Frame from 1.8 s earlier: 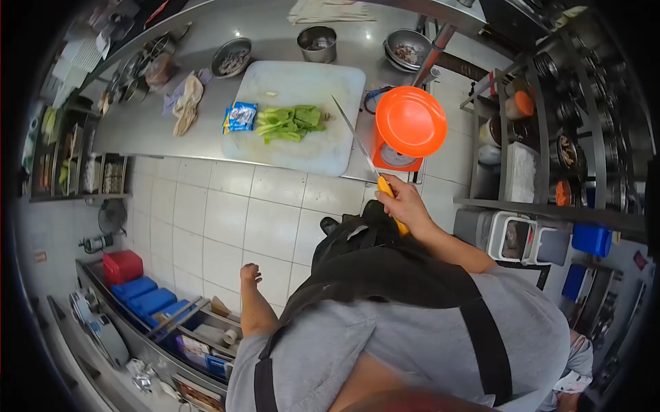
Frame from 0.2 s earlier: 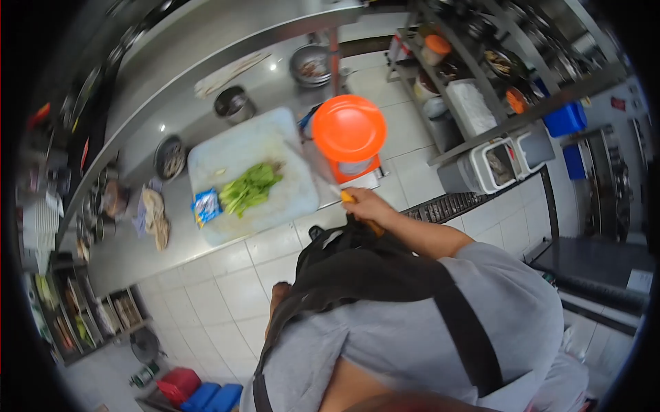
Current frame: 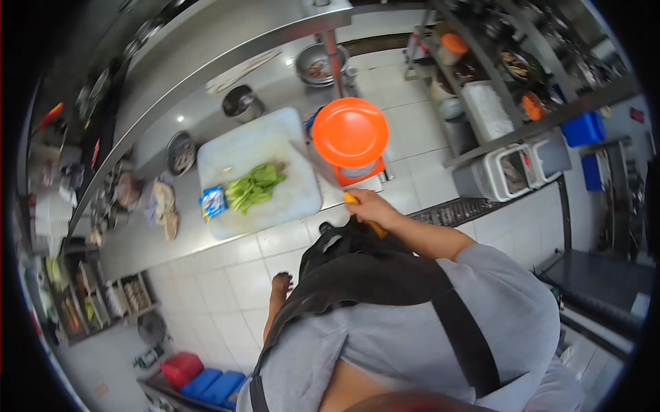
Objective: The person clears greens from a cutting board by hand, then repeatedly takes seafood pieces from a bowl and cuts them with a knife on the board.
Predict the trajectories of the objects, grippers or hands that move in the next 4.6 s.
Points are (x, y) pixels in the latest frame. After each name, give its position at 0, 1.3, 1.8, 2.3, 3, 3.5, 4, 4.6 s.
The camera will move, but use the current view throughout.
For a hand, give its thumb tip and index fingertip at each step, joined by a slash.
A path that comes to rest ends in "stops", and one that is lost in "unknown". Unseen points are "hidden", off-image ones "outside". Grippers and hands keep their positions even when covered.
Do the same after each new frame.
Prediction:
large knife with yellow handle: (335, 185) (336, 182) (329, 184) (325, 188) (328, 187) (323, 188) (323, 187) (322, 182)
bunch of leafy greens: (254, 185) (254, 185) (255, 185) (231, 160) (192, 165) (175, 163) stops
steel bowl of raw shrimp: (181, 153) (181, 153) (181, 153) (181, 153) (181, 153) (181, 153) (181, 154) (207, 125)
left hand: (292, 277)/(292, 275) (249, 258)/(245, 255) (242, 195)/(239, 172) (233, 177)/(227, 168) (210, 175)/(198, 171) (215, 123)/(207, 121) (181, 134)/(176, 135) (188, 135)/(187, 134)
right hand: (348, 207)/(347, 202) (352, 199)/(351, 195) (345, 208)/(345, 197) (340, 213)/(341, 201) (340, 214)/(344, 199) (336, 217)/(342, 201) (334, 216)/(340, 202) (338, 211)/(343, 197)

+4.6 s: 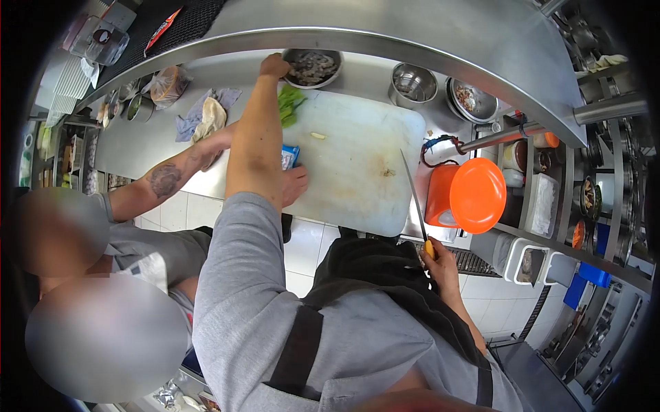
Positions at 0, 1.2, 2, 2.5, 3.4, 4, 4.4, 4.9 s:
large knife with yellow handle: (419, 214) (394, 223) (392, 219) (392, 227) (391, 226) (394, 227) (396, 224) (399, 221)
steel bowl of raw shrimp: (310, 66) (336, 73) stops
raw shrimp: hidden (350, 155) (365, 168) stops
left hand: (282, 64)/(279, 61) (346, 167)/(345, 161) (360, 174)/(363, 165) (364, 173)/(364, 165) (362, 176)/(362, 169) stops
right hand: (422, 253)/(429, 239) (402, 257)/(408, 242) (396, 244)/(401, 220) (396, 251)/(400, 227) (394, 252)/(400, 228) (400, 253)/(406, 229) (405, 250)/(409, 225) (411, 248)/(413, 224)

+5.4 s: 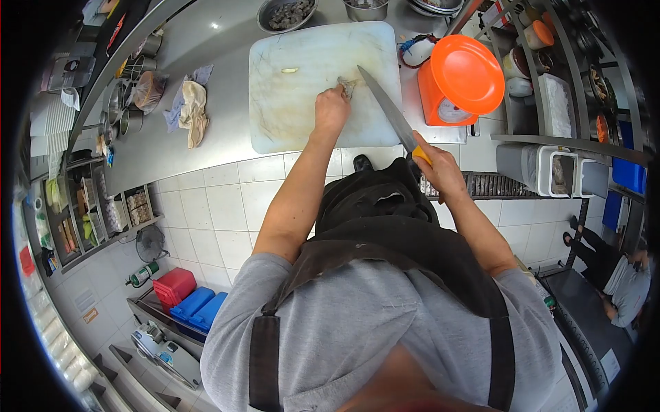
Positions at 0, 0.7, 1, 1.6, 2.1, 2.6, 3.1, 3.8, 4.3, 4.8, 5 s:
large knife with yellow handle: (398, 126) (399, 151) (400, 156) (402, 157) (401, 149) (402, 140) (398, 149) (408, 137) (411, 132) (407, 120) (393, 129)
right hand: (416, 160)/(414, 132) (418, 181)/(415, 154) (422, 186)/(419, 158) (424, 188)/(419, 160) (420, 179)/(417, 150) (422, 173)/(419, 145) (418, 181)/(415, 152) (428, 170)/(424, 142) (429, 164)/(426, 136) (428, 153)/(424, 125) (419, 161)/(413, 133)

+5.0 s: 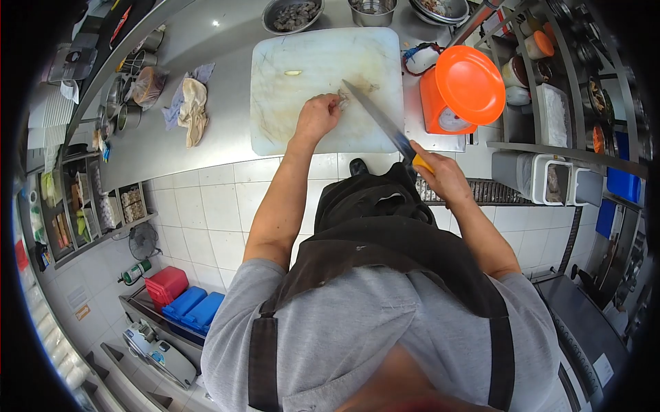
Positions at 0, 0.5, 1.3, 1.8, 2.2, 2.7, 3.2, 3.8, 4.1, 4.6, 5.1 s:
large knife with yellow handle: (395, 136) (401, 130) (400, 136) (403, 130) (389, 133) (376, 136) (395, 126) (385, 132) (380, 132) (386, 152) (378, 139)
raw shrimp: (340, 101) (341, 99) (332, 33) (360, 11) hidden hidden hidden hidden hidden hidden hidden
raw shrimp: hidden hidden hidden hidden hidden hidden (329, 61) (349, 87) stops
left hand: (336, 107)/(337, 98) (337, 106)/(336, 99) (330, 38)/(324, 34) (361, 23)/(358, 8) (312, 12)/(314, 7) (292, 12)/(291, 8) (327, 67)/(324, 61) (345, 96)/(346, 88) stops
right hand: (419, 169)/(414, 141) (424, 163)/(419, 135) (419, 166)/(419, 139) (419, 162)/(419, 137) (404, 172)/(407, 148) (385, 177)/(391, 153) (406, 161)/(410, 136) (393, 159)/(395, 134) (390, 159)/(391, 134) (396, 179)/(395, 152) (388, 167)/(388, 141)

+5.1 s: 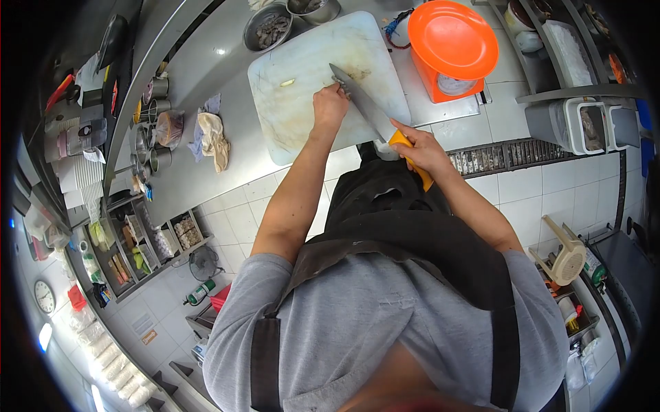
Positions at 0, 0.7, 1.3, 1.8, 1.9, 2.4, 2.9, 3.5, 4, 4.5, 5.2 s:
large knife with yellow handle: (381, 124) (399, 115) (396, 115) (396, 114) (395, 114) (395, 114) (393, 113) (392, 113) (379, 111) (372, 108) (374, 117)
raw shrimp: hidden hidden hidden hidden hidden hidden hidden (316, 64) (331, 76) stops
left hand: (341, 88)/(341, 85) (341, 89)/(340, 91) (336, 89)/(331, 83) (344, 86)/(336, 72) (345, 84)/(334, 69) (254, 14)/(255, 9) (267, 27)/(269, 23) (316, 69)/(312, 65) (329, 84)/(330, 76) stops
right hand: (396, 149)/(392, 123) (418, 143)/(412, 114) (418, 142)/(411, 113) (415, 143)/(411, 114) (416, 143)/(411, 114) (415, 143)/(411, 114) (413, 145)/(409, 115) (410, 143)/(408, 115) (394, 135)/(392, 110) (387, 132)/(384, 108) (389, 140)/(386, 116)

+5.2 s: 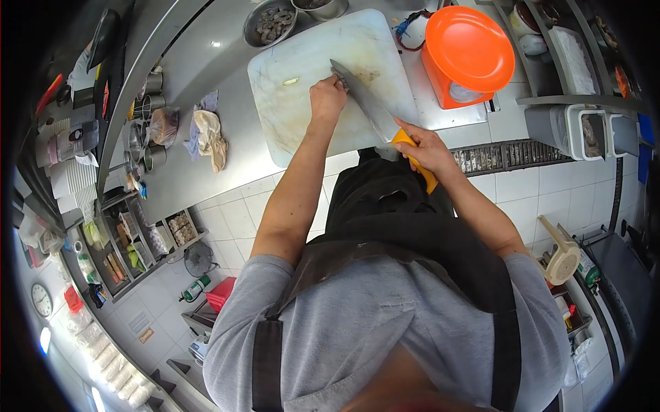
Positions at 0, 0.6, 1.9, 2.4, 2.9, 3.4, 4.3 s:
large knife with yellow handle: (384, 123) (388, 124) (410, 147) (409, 151) (408, 150) (411, 145) (410, 126)
right hand: (398, 147)/(395, 121) (406, 150)/(403, 123) (432, 180)/(427, 150) (432, 183)/(425, 153) (431, 177)/(424, 150) (428, 176)/(424, 147) (429, 156)/(427, 127)

